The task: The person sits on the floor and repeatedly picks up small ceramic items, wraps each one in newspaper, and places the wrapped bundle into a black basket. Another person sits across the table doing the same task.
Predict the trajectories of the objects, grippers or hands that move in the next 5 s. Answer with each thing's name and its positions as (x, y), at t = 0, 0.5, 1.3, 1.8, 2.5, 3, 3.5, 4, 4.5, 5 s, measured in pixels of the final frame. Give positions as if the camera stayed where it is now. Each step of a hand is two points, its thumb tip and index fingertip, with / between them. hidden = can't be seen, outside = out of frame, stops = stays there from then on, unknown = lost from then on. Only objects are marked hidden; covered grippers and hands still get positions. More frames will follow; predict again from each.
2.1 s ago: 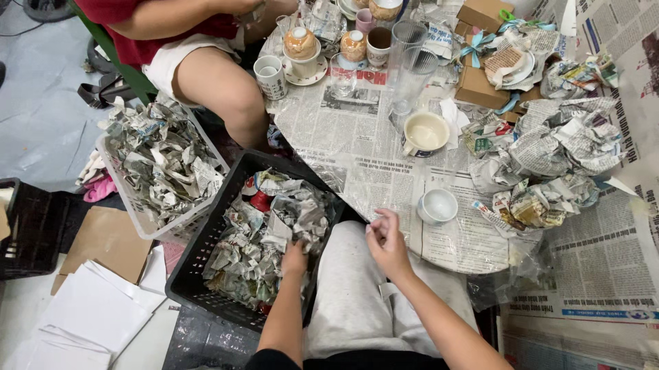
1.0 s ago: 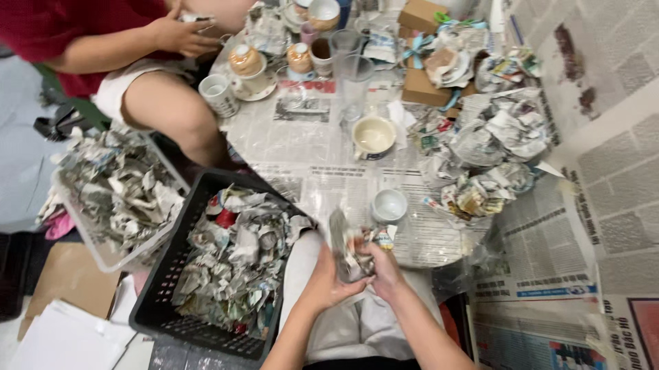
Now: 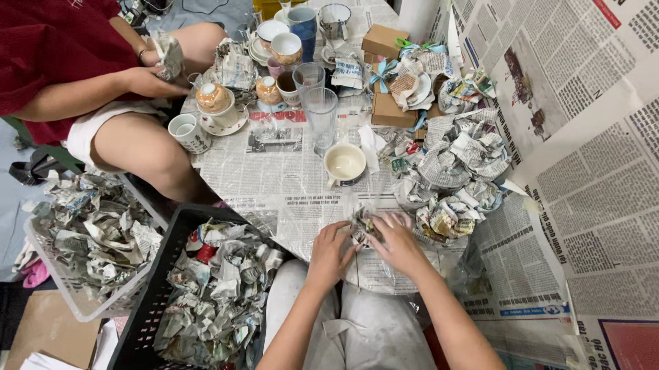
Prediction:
newspaper sheet with blue patch: hidden hidden hidden hidden hidden hidden hidden (246, 265) (247, 262) (236, 279)
left hand: (356, 249)/(352, 227) (357, 248)/(356, 232) (366, 242)/(361, 228) (370, 246)/(360, 217) (364, 255)/(358, 230) (309, 258)/(304, 240) (244, 299)/(228, 287) (247, 299)/(244, 294) (242, 288)/(229, 283) (214, 312)/(215, 313)
right hand: (367, 237)/(369, 217) (376, 233)/(375, 223) (372, 223)/(373, 210) (379, 233)/(378, 226) (372, 239)/(371, 226) (357, 242)/(358, 227) (276, 286)/(270, 271) (253, 309)/(249, 296) (263, 305)/(261, 298) (247, 292)/(255, 280)

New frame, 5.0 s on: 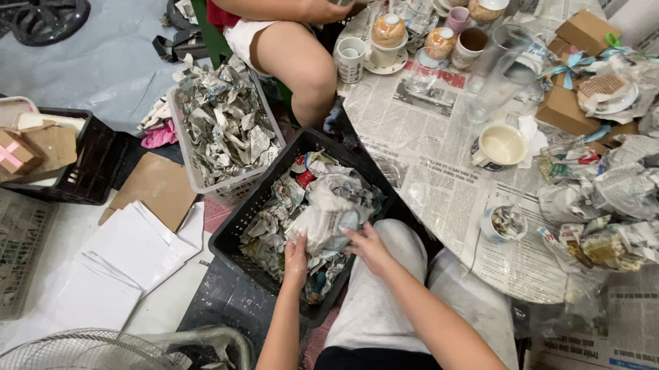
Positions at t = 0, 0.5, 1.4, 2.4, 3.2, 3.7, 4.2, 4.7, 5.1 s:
newspaper sheet with blue patch: (329, 214) (400, 227) (472, 238) (483, 219) (492, 220) (481, 221) (474, 222) (470, 218) (479, 210)
left hand: (302, 234)/(295, 235) (358, 218)/(349, 206) (413, 222)/(415, 209) (470, 210)/(471, 200) (477, 216)/(481, 207) (477, 213)/(480, 206) (474, 206)/(480, 201) (472, 196)/(479, 201) (464, 191)/(471, 195)
right hand: (345, 230)/(349, 221) (427, 266)/(436, 233) (521, 273)/(528, 260) (505, 229)/(508, 217) (511, 238)/(514, 220) (507, 220)/(493, 207) (485, 216)/(484, 204) (463, 219)/(476, 206) (471, 227)/(502, 195)

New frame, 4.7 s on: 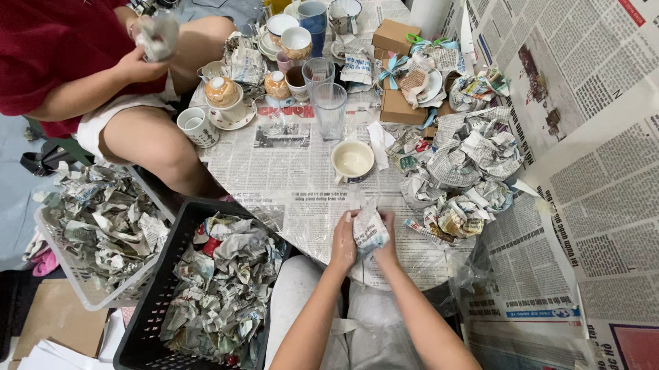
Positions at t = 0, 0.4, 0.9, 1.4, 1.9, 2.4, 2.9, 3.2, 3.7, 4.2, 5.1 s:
newspaper sheet with blue patch: (369, 230) (365, 224) (366, 224) (368, 230) (367, 231) (368, 229) (372, 231) (372, 231) (378, 225) (367, 235) (459, 216)
left hand: (349, 217)/(361, 216) (342, 214)/(357, 212) (381, 257)/(353, 209) (378, 258)/(356, 213) (376, 252)/(357, 214) (380, 252)/(350, 211) (360, 255)/(360, 215) (361, 254)/(360, 215) (368, 239)/(353, 210) (339, 228)/(357, 217) (410, 209)/(413, 199)
right hand: (368, 231)/(373, 216) (360, 244)/(374, 206) (364, 208)/(372, 199) (364, 209)/(371, 198) (370, 207)/(376, 199) (384, 211)/(380, 207) (386, 211)/(374, 210) (391, 211)/(370, 212) (399, 211)/(386, 204) (386, 223)/(383, 214) (487, 216)/(484, 210)

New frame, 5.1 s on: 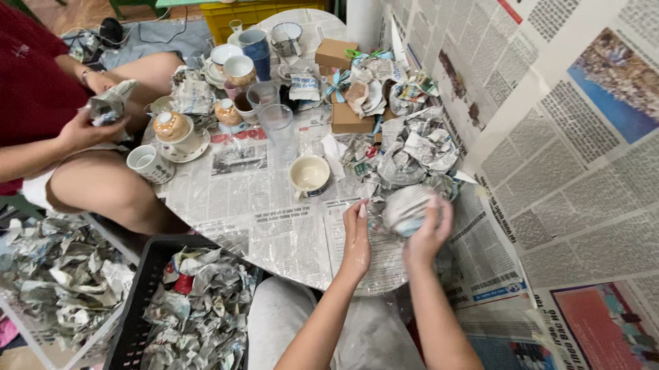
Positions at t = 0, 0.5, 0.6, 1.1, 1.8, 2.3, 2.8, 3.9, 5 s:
newspaper sheet with blue patch: (409, 210) (433, 187) (431, 184) (441, 184) (449, 181) (445, 183) (449, 185) (459, 187) (459, 187)
left hand: (362, 210)/(365, 201) (425, 210)/(419, 172) (419, 207)/(417, 168) (434, 212)/(423, 166) (432, 211)/(431, 167) (420, 218)/(420, 202) (407, 224)/(402, 200) (337, 236)/(329, 217) (269, 216)/(262, 199)
right hand: (434, 205)/(432, 201) (460, 177)/(452, 173) (458, 179)/(458, 170) (463, 188)/(462, 183) (437, 194)/(472, 184) (433, 204)/(468, 194) (433, 209)/(472, 190) (386, 230)/(407, 215) (299, 229)/(298, 200)

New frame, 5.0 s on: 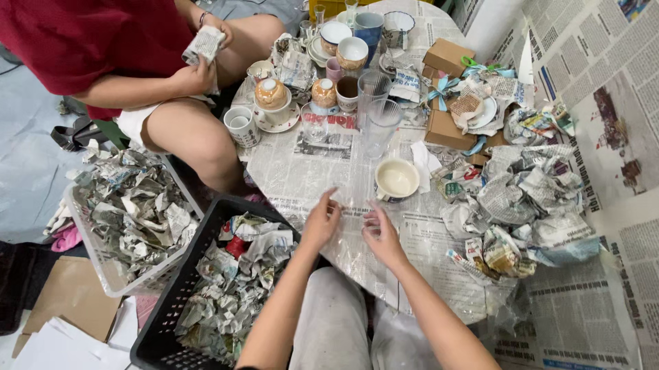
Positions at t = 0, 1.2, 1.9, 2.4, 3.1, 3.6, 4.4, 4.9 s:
small clear glass: (348, 186) (343, 183) (403, 246) (401, 250) (402, 245) stops
crumpled newspaper wad with blue print: hidden hidden hidden hidden hidden (285, 272) (278, 281) (267, 276)
left hand: (340, 208)/(335, 189) (338, 197)/(335, 194) (397, 263)/(393, 254) (383, 262)/(379, 238) (278, 310)/(273, 301) (285, 300)/(287, 297) (292, 287)/(274, 274) (245, 297)/(258, 293)
right hand: (364, 230)/(372, 200) (367, 231)/(383, 207) (391, 261)/(414, 230) (387, 265)/(427, 232) (306, 291)/(304, 275) (317, 279)/(310, 275) (289, 285)/(289, 278) (276, 294)/(287, 287)

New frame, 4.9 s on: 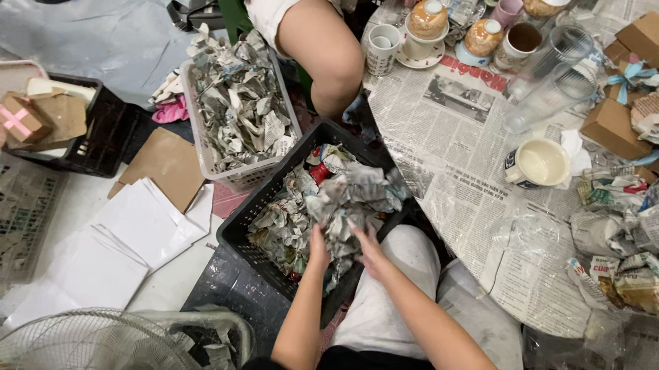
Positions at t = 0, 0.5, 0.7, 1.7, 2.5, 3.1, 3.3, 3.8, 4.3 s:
small clear glass: (523, 235) (523, 235) (523, 235) (523, 235) (522, 239) (513, 227) (518, 227) (515, 226) (509, 219)
crumpled newspaper wad with blue print: (345, 211) (362, 225) (378, 239) (547, 221) (548, 234) (533, 223) (540, 223) (536, 224) (529, 216)
folded gray-blue newspaper scrap: (362, 185) (369, 196) (545, 86) stops
left hand: (319, 222)/(328, 222) (346, 239)/(336, 231) (361, 233)/(355, 226) (531, 233)/(533, 210) (531, 233)/(528, 224) (531, 236)/(530, 223) (539, 237)/(538, 226) (533, 247)/(531, 221) (526, 244)/(527, 220)
right hand: (355, 231)/(362, 228) (355, 246)/(357, 231) (382, 256)/(385, 237) (533, 241)/(557, 220) (552, 251)/(562, 233) (554, 236)/(557, 219) (506, 258)/(529, 232) (567, 247)/(566, 239) (526, 234)/(526, 214)

